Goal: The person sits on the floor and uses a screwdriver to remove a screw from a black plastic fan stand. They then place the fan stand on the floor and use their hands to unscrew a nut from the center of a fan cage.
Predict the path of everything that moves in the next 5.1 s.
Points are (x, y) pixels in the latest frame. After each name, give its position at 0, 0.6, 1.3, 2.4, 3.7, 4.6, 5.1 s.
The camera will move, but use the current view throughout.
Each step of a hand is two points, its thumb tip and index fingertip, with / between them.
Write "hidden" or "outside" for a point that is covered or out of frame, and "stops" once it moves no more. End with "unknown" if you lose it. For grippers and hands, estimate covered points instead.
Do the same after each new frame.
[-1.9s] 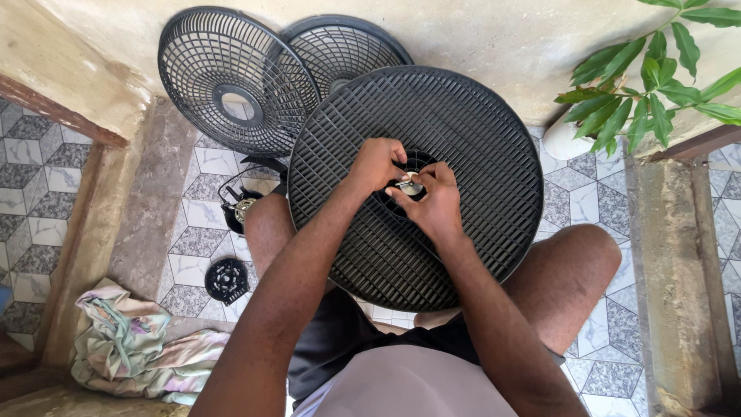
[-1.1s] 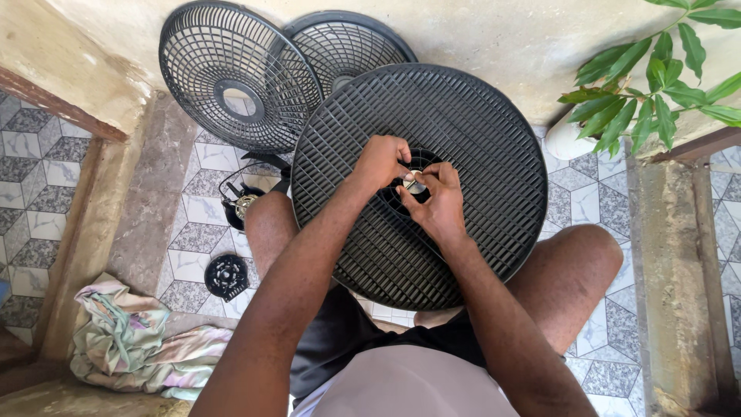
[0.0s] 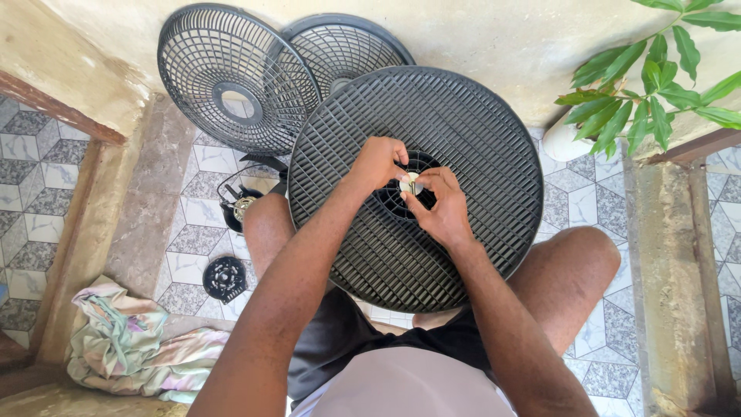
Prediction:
left hand: (406, 180)/(403, 161) (408, 179)/(405, 162) (407, 180)/(403, 162) (408, 179)/(403, 162) (413, 178)/(409, 162) (411, 171)/(410, 160) (411, 170)/(424, 160)
right hand: (405, 198)/(417, 186) (413, 192)/(416, 181) (428, 188)/(421, 182) (425, 177)/(431, 172) (417, 185)/(430, 172) (414, 194)/(421, 176) (413, 196)/(419, 178)

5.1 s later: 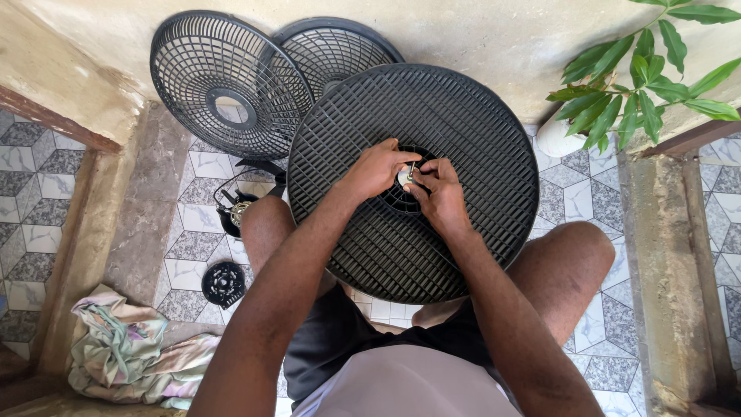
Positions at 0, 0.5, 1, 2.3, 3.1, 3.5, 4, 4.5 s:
left hand: (404, 165)/(417, 155) (407, 169)/(413, 157) (413, 170)/(409, 160) (409, 166)/(398, 164) (401, 175)/(388, 175) (404, 183)/(393, 180) (405, 173)/(402, 161) (404, 175)/(401, 160)
right hand: (406, 190)/(412, 172) (405, 192)/(411, 174) (407, 190)/(413, 175) (409, 190)/(415, 173) (409, 190)/(414, 174) (408, 188)/(415, 172) (408, 188)/(414, 173) (392, 195)/(414, 175)

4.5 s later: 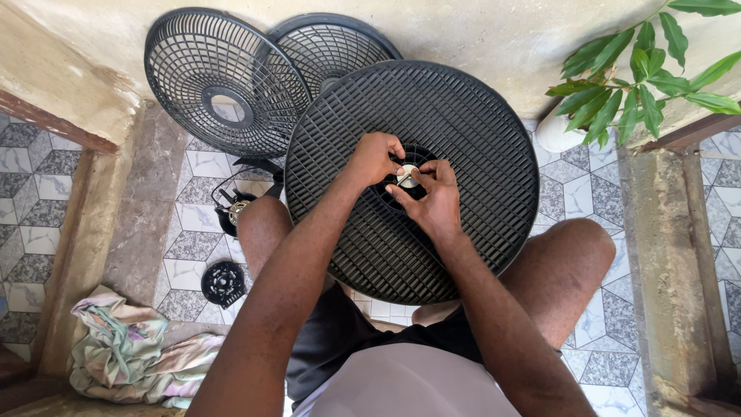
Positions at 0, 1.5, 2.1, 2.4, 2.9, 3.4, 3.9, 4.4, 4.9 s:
left hand: (402, 173)/(400, 157) (404, 172)/(403, 156) (405, 183)/(412, 166) stops
right hand: (391, 193)/(413, 173) (417, 182)/(418, 173) (417, 178)/(418, 175) (418, 174)/(418, 172) (426, 173)/(424, 170) (425, 167)/(429, 161) (424, 168)/(422, 159) (423, 170)/(420, 158) (409, 189)/(416, 168)

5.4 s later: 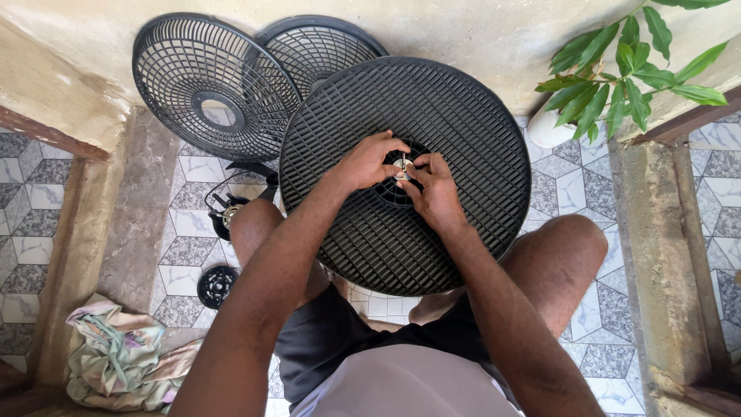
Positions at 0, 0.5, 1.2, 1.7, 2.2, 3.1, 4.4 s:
left hand: (400, 172)/(406, 149) (394, 156)/(396, 151) (390, 156)/(390, 156) (389, 166)/(388, 166) (391, 174)/(389, 173) (392, 179)/(385, 172) (404, 178)/(379, 169)

